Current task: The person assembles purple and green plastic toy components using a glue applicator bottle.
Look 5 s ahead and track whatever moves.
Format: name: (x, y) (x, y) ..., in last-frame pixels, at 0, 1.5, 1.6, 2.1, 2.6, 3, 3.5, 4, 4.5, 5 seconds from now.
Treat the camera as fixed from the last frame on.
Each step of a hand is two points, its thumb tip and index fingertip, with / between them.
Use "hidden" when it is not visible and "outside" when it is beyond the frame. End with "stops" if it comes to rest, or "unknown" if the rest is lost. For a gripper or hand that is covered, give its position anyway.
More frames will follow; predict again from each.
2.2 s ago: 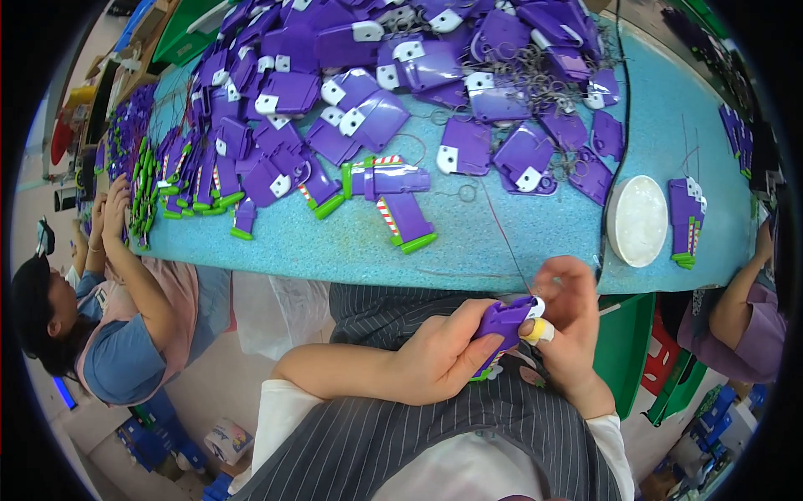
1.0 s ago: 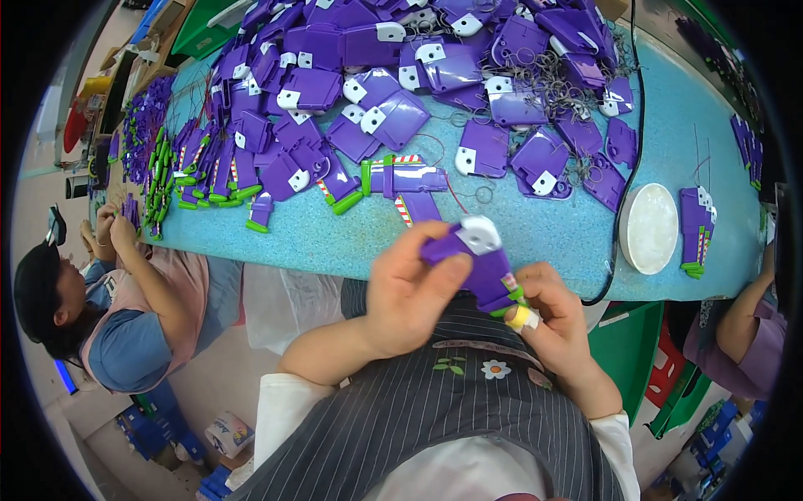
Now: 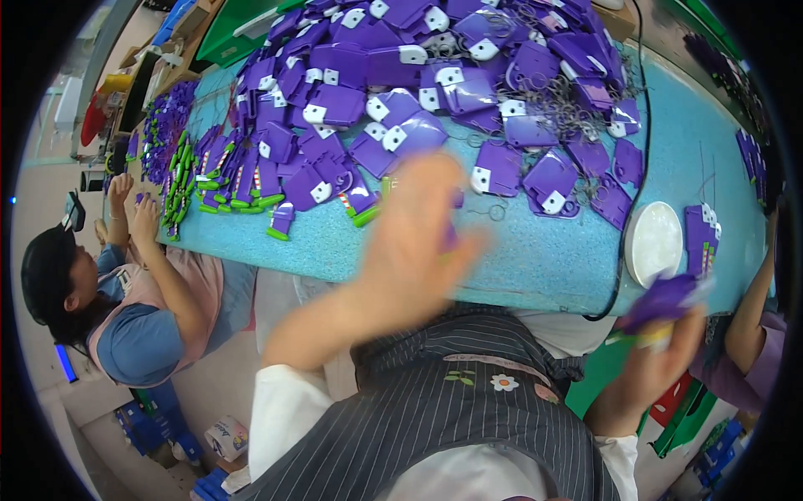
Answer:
assembled purple toy wing with green tip: (661, 304) (705, 239) stops
purple wing housing base half: (418, 138) (489, 297) (478, 288) (338, 236) (434, 278) (482, 333) (453, 280) (476, 309) (458, 285) (457, 286)
purple housing cover with white corner: (415, 135) (499, 305) (524, 296) (566, 245) stops
striped purple and green wing tip with wire: (418, 195) (418, 195) (418, 195) (408, 191) (424, 309) (472, 364) (458, 327) (453, 325) (448, 324) (467, 326)
left hand: (474, 235)/(467, 177) (467, 319)/(487, 278) (458, 304)/(468, 271) (344, 254)/(349, 213) (447, 331)/(439, 261) (476, 349)/(486, 324) (451, 303)/(464, 265) (472, 322)/(487, 292) (462, 306)/(464, 269) (465, 306)/(467, 271)
right hand: (646, 320)/(670, 288) (488, 332)/(521, 259) (510, 315)/(544, 247) (464, 212)/(449, 181) (444, 323)/(435, 295) (506, 250)/(485, 235) (497, 289)/(499, 264) (505, 291)/(500, 276) (488, 300)/(484, 257) (488, 302)/(482, 259)

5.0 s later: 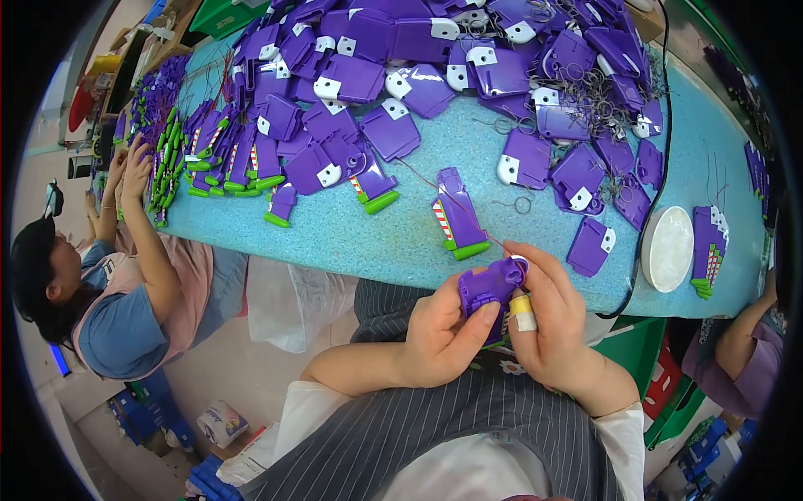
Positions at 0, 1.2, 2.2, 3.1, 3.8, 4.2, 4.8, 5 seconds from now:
purple wing housing base half: (489, 286) (561, 306) (580, 325) (532, 327) (551, 333) (550, 334) (529, 282) (530, 297)
purple housing cover with white corner: (590, 247) (590, 247) (590, 247) (544, 331) (547, 341) (543, 339) (522, 286) (524, 300)
striped purple and green wing tip with wire: (492, 326) (520, 348) (542, 361) (510, 375) (520, 375) (527, 353) (537, 317) (537, 325)
small metal torsion spring: (522, 205) (687, 263) (592, 325) hidden hidden hidden hidden hidden
left hand: (490, 305)/(493, 267) (519, 329)/(541, 302) (546, 345)/(571, 319) (517, 358)/(537, 313) (528, 355)/(543, 331) (534, 346)/(542, 334) (522, 295)/(526, 275) (520, 308)/(519, 290)
right hand: (515, 301)/(513, 257) (697, 279)/(701, 276) (605, 318)/(613, 308) (551, 336)/(554, 302) (554, 338)/(562, 317) (545, 350)/(560, 331) (536, 330)/(535, 320) (536, 334)/(534, 320)

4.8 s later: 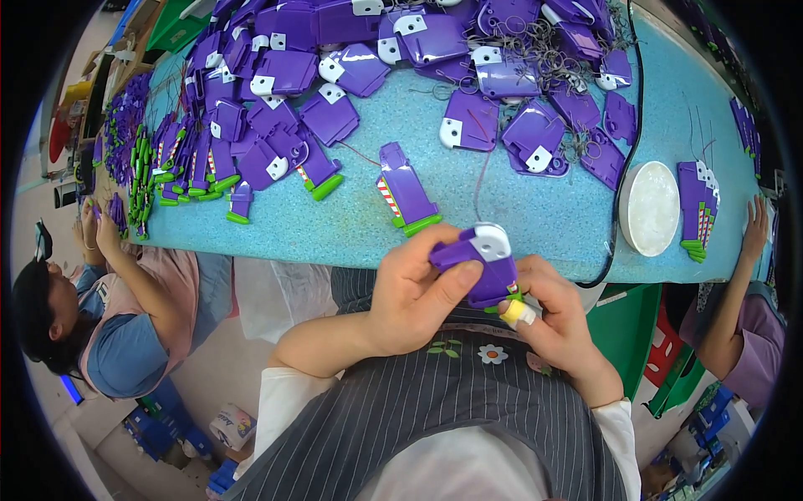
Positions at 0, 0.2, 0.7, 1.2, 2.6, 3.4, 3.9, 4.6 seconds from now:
purple wing housing base half: (470, 253) (476, 269) (753, 229) (722, 185) hidden hidden hidden hidden
purple housing cover with white corner: (474, 258) (479, 273) (756, 231) (713, 186) stops
striped purple and green wing tip with wire: (498, 291) (501, 299) (728, 262) (709, 230) stops
purple wing housing base half: (469, 123) (469, 123) (477, 121) (504, 302) (421, 191) (464, 262) (465, 262) (468, 271)
purple housing cover with white corner: (468, 120) (468, 120) (475, 118) (507, 297) (543, 206) stops
striped purple and green wing tip with wire: (319, 170) (319, 170) (319, 170) (319, 170) (454, 259) (452, 325) (465, 318) (465, 321)
left hand: (476, 268)/(481, 247) (479, 283)/(479, 263) (454, 156)/(473, 112) (460, 273)/(489, 266) (408, 205)/(440, 178) (462, 275)/(477, 253) (466, 285)/(472, 248) (473, 293)/(475, 257)
right hand: (505, 305)/(504, 293) (504, 309)/(502, 294) (744, 260)/(760, 235) (584, 307)/(621, 208) (506, 301)/(494, 262) (522, 276)/(520, 238) (500, 266)/(510, 238) (500, 270)/(517, 247)

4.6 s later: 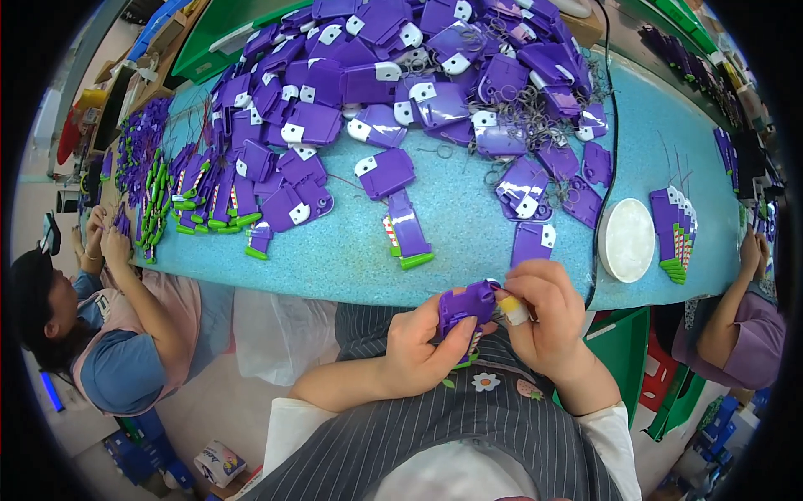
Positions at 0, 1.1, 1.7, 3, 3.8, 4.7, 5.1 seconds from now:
purple wing housing base half: (468, 304) (476, 316) (479, 319) (481, 319) (462, 300) (425, 294) (465, 257)
striped purple and green wing tip with wire: (468, 346) hidden hidden hidden hidden (426, 333) (464, 298)
small metal torsion spring: hidden (492, 180) (492, 180) (492, 180) (492, 180) (486, 179) (502, 271)
left hand: (473, 324)/(473, 293) (477, 332)/(482, 302) (476, 329)/(481, 298) (480, 333)/(484, 304) (457, 316)/(454, 288) (426, 316)/(440, 283) (464, 276)/(473, 248)
right hand: (496, 301)/(510, 281) (503, 309)/(518, 298) (499, 318)/(513, 294) (509, 311)/(519, 296) (485, 316)/(479, 281) (505, 196)/(501, 175) (518, 272)/(525, 245)

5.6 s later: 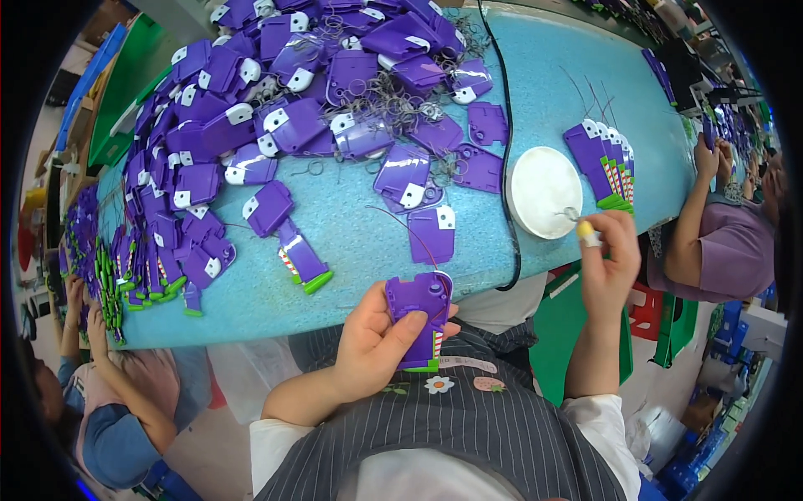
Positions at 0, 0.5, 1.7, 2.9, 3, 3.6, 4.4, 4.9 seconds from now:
purple wing housing base half: (418, 298) (394, 306) (372, 342) (375, 352) (374, 352) (338, 323) (612, 128) (595, 147)
purple housing cover with white corner: (432, 234) (432, 234) (453, 272) (411, 355) (410, 352) (376, 321) (616, 126) (600, 141)
striped purple and green wing tip with wire: (423, 348) (426, 350) (405, 388) hidden hidden (403, 345) (616, 178) (610, 186)
small metal torsion spring: (570, 214) (452, 292) (406, 319) hidden hidden hidden hidden hidden
purple wing housing base half: (267, 209) (267, 209) (267, 209) (267, 209) (267, 209) (267, 209) (267, 206) (438, 385)
purple housing cover with white corner: (267, 207) (267, 207) (267, 207) (267, 207) (267, 207) (267, 207) (267, 204) (443, 387)
left hand: (418, 317)/(431, 288) (424, 327)/(435, 282) (406, 370)/(408, 319) (416, 365)/(417, 339) (416, 362)/(418, 338) (381, 327)/(383, 315) (266, 230)/(255, 203) (418, 373)/(425, 344)
right hand: (590, 234)/(592, 223) (488, 299)/(484, 284) (465, 284)/(477, 251) (430, 357)/(441, 333) (431, 358)/(439, 331) (419, 349)/(422, 340) (626, 160)/(633, 140) (464, 406)/(405, 332)

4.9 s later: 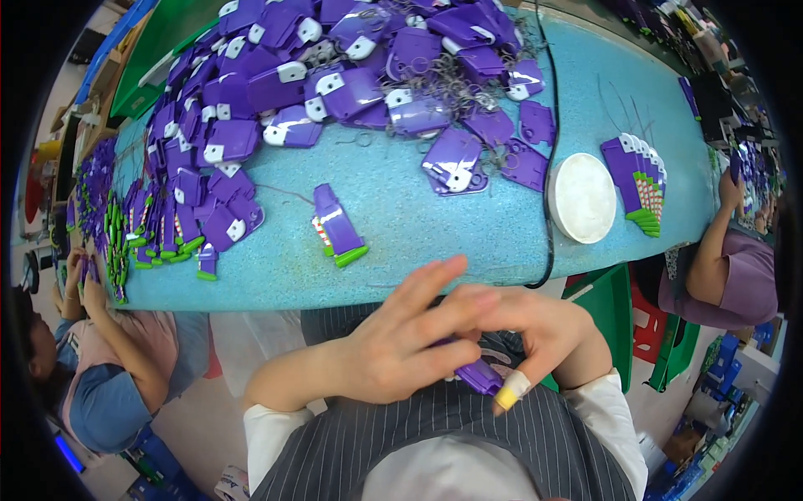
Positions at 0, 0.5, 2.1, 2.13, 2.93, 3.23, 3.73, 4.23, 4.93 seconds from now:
purple wing housing base half: (474, 373) (382, 272) (429, 289) (427, 284) (429, 327) (436, 312) (423, 285) (424, 287) (447, 320)
purple housing cover with white corner: (481, 376) (448, 277) (450, 228) stops
striped purple and green wing tip with wire: (207, 261) (207, 261) (424, 345) (421, 340) (417, 353) (411, 346) (426, 336) (428, 329) (432, 357)
left hand: (451, 360)/(469, 329) (363, 292)/(366, 262) (430, 301)/(451, 291) (427, 299)/(447, 285) (415, 331)/(438, 296) (424, 328)/(452, 275) (419, 307)/(429, 268) (425, 305)/(428, 271) (444, 342)/(454, 307)
right hand: (495, 398)/(450, 315) (434, 301)/(446, 234) (515, 272)/(500, 249) (517, 282)/(504, 268) (448, 283)/(426, 239) (454, 286)/(438, 280) (459, 286)/(463, 264) (457, 287)/(465, 271) (491, 203)/(495, 180)

